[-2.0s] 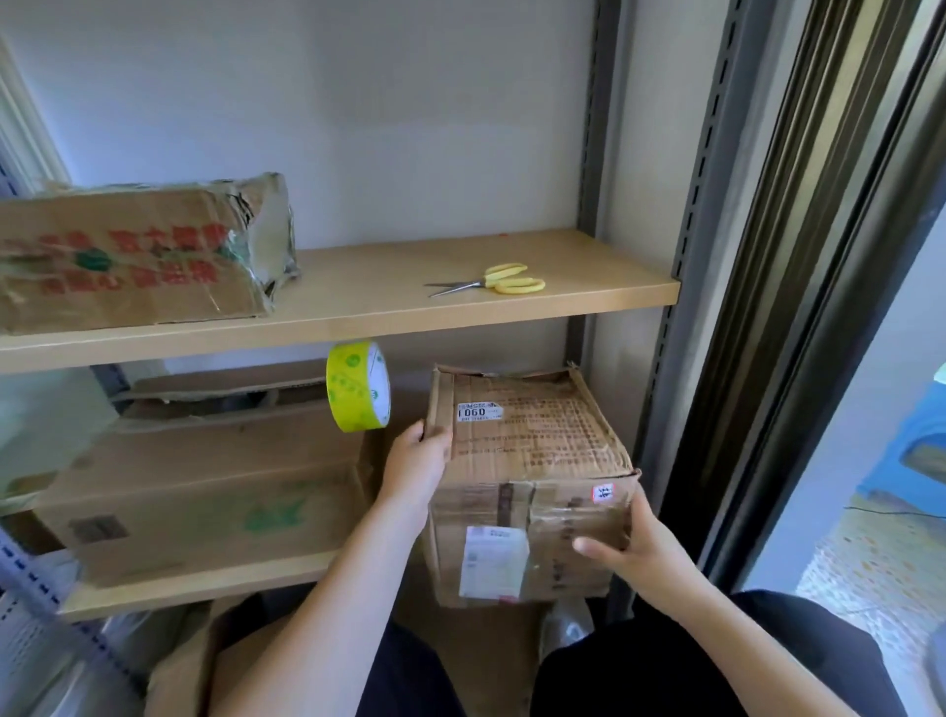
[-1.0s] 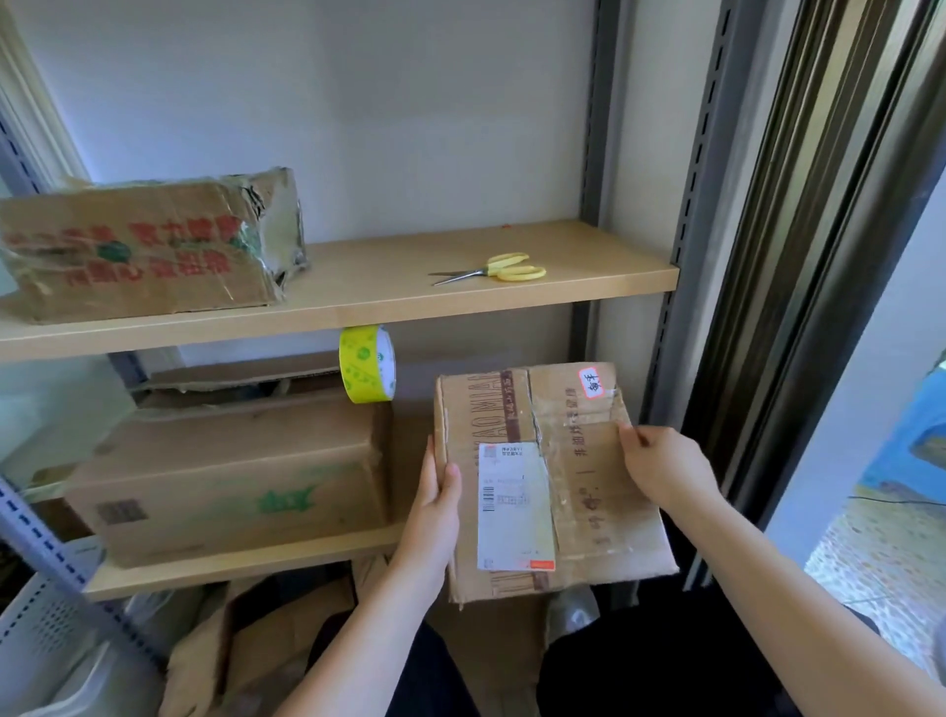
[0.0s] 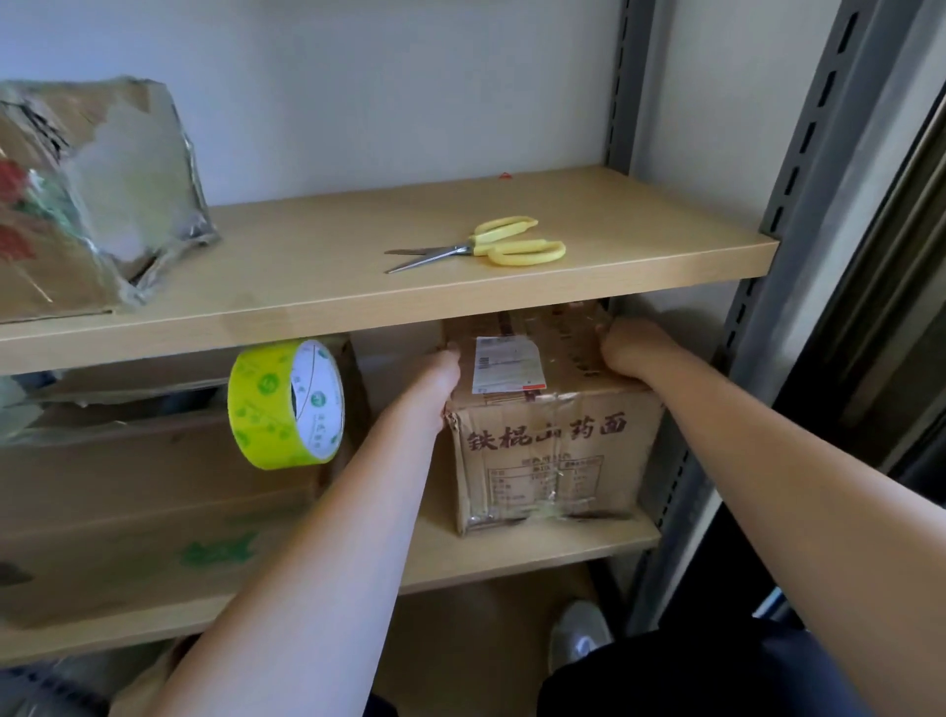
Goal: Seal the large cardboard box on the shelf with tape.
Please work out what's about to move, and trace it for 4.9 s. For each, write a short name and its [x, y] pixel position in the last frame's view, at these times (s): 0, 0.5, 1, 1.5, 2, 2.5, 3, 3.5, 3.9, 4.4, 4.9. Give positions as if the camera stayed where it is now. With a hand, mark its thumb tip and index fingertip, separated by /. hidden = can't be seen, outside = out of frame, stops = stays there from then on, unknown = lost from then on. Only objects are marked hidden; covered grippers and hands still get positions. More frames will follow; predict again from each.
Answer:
large cardboard box with green print: [155, 510] [155, 510] [155, 510] [179, 494] [174, 524] [159, 566] [205, 541] [231, 554] [198, 540] [127, 591] [127, 591]
left hand: [455, 341]/[469, 366] [374, 454]/[383, 447] [75, 645]/[94, 606] outside outside [168, 657]/[77, 643] [209, 683]/[117, 666] outside/[99, 708] [42, 708]/[29, 702] [209, 475]/[197, 453] [270, 380]/[297, 374]
right hand: [603, 328]/[601, 346] [508, 358]/[512, 359] [283, 539]/[308, 464] [281, 448]/[322, 438] [290, 494]/[331, 464] outside/[174, 670] [377, 496]/[376, 441] [397, 559]/[412, 549] [334, 578]/[365, 554] [373, 378]/[361, 374] [248, 330]/[251, 384]

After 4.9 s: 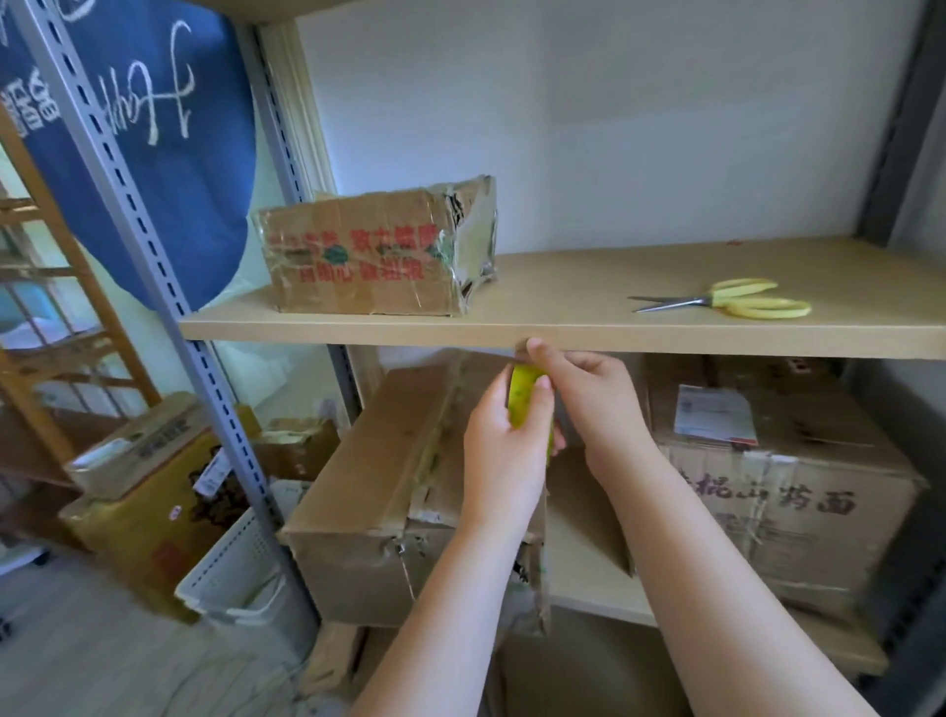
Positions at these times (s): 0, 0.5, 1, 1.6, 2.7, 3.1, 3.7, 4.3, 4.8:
yellow-green tape roll: [529, 402] [523, 381] [502, 330] [542, 653] [515, 645] [515, 661] outside [523, 661] [536, 664]
left hand: [543, 374]/[557, 375] [527, 309]/[544, 361] [500, 277]/[529, 318] [549, 642]/[574, 664] [517, 605]/[539, 652] [527, 653]/[547, 678] [533, 697]/outside [529, 633]/[538, 657] [538, 629]/[541, 623]
right hand: [531, 339]/[520, 377] [516, 323]/[523, 346] [524, 258]/[513, 259] [536, 509]/[523, 504] [481, 553]/[472, 482] [489, 546]/[473, 481] [505, 563]/[473, 481] [503, 568]/[472, 482] [528, 577]/[476, 479]

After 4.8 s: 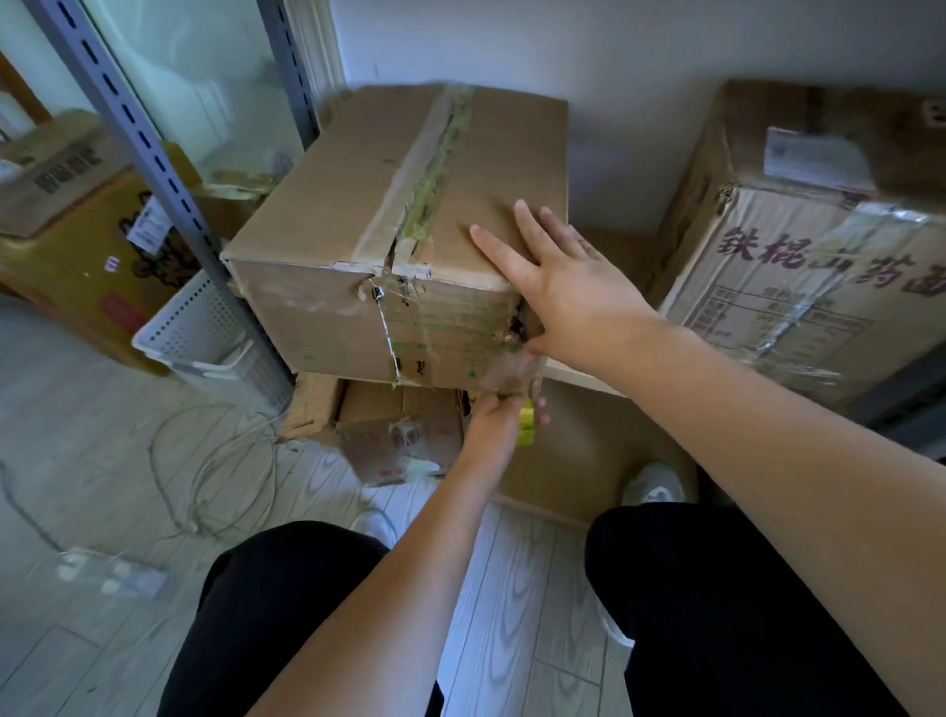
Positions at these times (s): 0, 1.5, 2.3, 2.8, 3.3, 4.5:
yellow-green tape roll: [522, 423] [576, 506] [526, 443] [513, 427] [507, 439] [494, 451]
yellow-handled scissors: outside outside outside [605, 428] [563, 426] [556, 418]
left hand: [523, 395]/[526, 391] outside [734, 116]/[857, 108] [517, 410]/[491, 399] [499, 405]/[512, 403] [513, 415]/[519, 418]
right hand: [528, 341]/[481, 217] outside outside [584, 456]/[639, 441] [542, 454]/[575, 449] [541, 439]/[569, 438]

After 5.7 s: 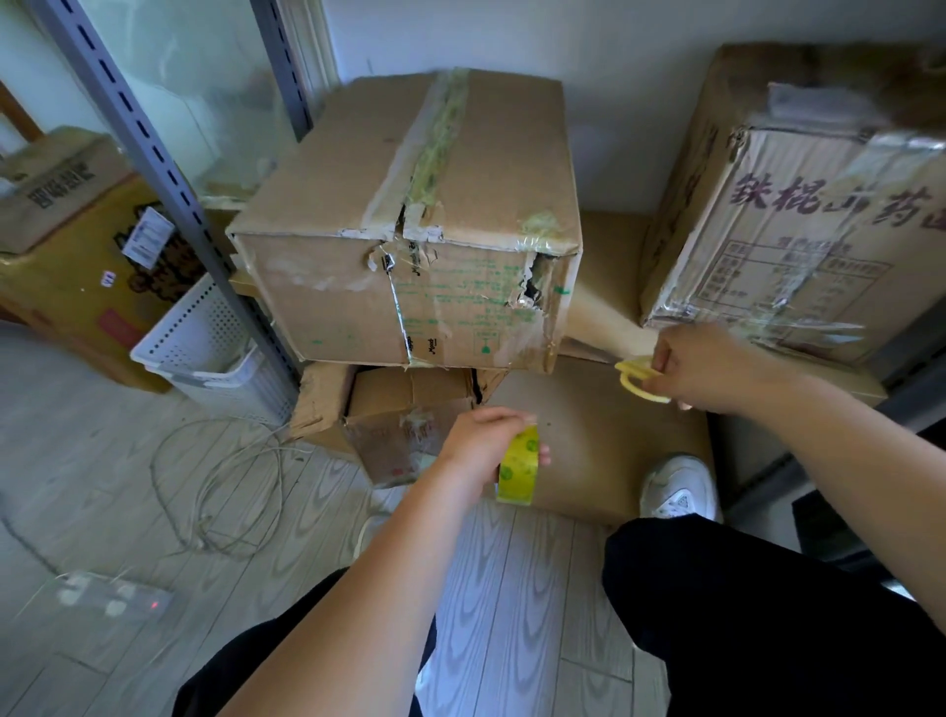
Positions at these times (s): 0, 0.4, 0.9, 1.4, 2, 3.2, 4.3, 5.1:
large cardboard box with green print: [421, 222] [421, 222] [421, 222] [421, 222] [421, 222] [421, 222] [399, 204] [412, 221]
yellow-green tape roll: [517, 464] [578, 440] [577, 397] [577, 426] [493, 352] [421, 297] [374, 288] [295, 302]
yellow-handled scissors: [628, 370] [620, 296] [616, 246] stops
left hand: [536, 423]/[535, 424] [590, 388]/[608, 390] [589, 357]/[610, 352] [587, 410]/[626, 372] [535, 348]/[488, 340] [490, 308]/[448, 330] [426, 312]/[385, 313] [359, 310]/[312, 331]
right hand: [634, 379]/[664, 382] [633, 304]/[633, 307] [575, 280]/[581, 288] [598, 347]/[577, 342] [592, 300]/[578, 307] [584, 252]/[588, 248] [475, 267]/[484, 209] [495, 272]/[526, 218]

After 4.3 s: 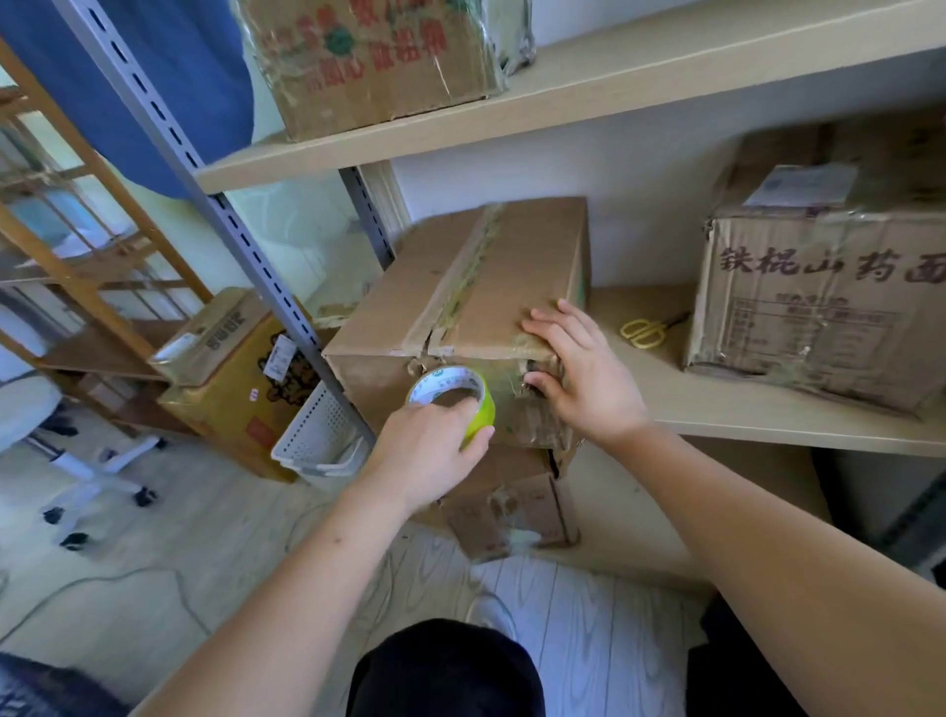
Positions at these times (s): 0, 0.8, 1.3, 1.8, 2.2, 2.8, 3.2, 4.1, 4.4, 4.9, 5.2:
large cardboard box with green print: [466, 318] [473, 332] [512, 335] [520, 334] [531, 334] [537, 337] [549, 337] [574, 351] [572, 350] [597, 365] [597, 365]
yellow-green tape roll: [451, 402] [403, 414] [369, 432] [347, 431] [363, 391] [380, 381] [398, 391] [445, 398] [444, 418] [363, 424] [363, 424]
left hand: [492, 415]/[461, 419] [441, 418]/[409, 438] [417, 441]/[372, 474] [394, 439]/[342, 473] [391, 413]/[366, 427] [406, 415]/[388, 433] [418, 429]/[406, 448] [448, 435]/[448, 460] [469, 459]/[468, 465] [471, 313]/[446, 343] [637, 60]/[646, 49]
right hand: [528, 371]/[530, 324] [545, 375]/[565, 327] [607, 370]/[616, 323] [624, 372]/[628, 325] [638, 369]/[642, 321] [609, 383]/[557, 290] [498, 426]/[447, 326] [457, 431]/[448, 339] [455, 422]/[459, 341] [709, 129]/[697, 134] outside

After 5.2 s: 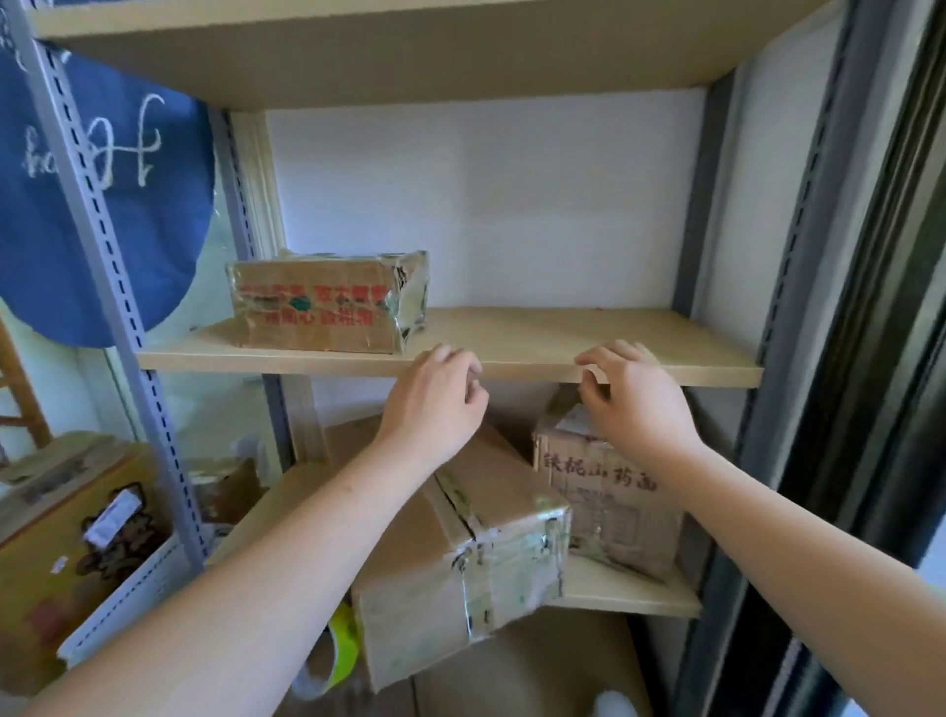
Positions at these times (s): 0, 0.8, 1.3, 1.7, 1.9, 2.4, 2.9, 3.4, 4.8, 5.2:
large cardboard box with green print: [461, 547] [389, 508] [373, 502] [369, 503] [369, 503] [380, 499] [405, 505] [463, 503] stops
yellow-green tape roll: [325, 653] [325, 653] [325, 653] [325, 653] [325, 653] [325, 653] [325, 653] [284, 628] [259, 588] [265, 586]
yellow-handled scissors: hidden [520, 503] [520, 503] [514, 517] [512, 524] [506, 540] [501, 487] [305, 653] [277, 652] [288, 650]
left hand: [475, 374]/[481, 365] [412, 544]/[463, 482] [492, 493]/[511, 469] [508, 480]/[507, 471] [506, 471]/[515, 461] [385, 540]/[396, 513] [300, 570]/[276, 533] [325, 639]/[286, 606] [287, 595]/[291, 564] [295, 592]/[293, 576]
right hand: [588, 372]/[579, 365] [525, 557]/[499, 527] [512, 543]/[502, 511] [502, 533]/[497, 514] [512, 541]/[500, 531] [524, 555]/[523, 550] [502, 486]/[510, 498] [330, 680]/[321, 697] [290, 672]/[274, 667] [308, 674]/[285, 683]

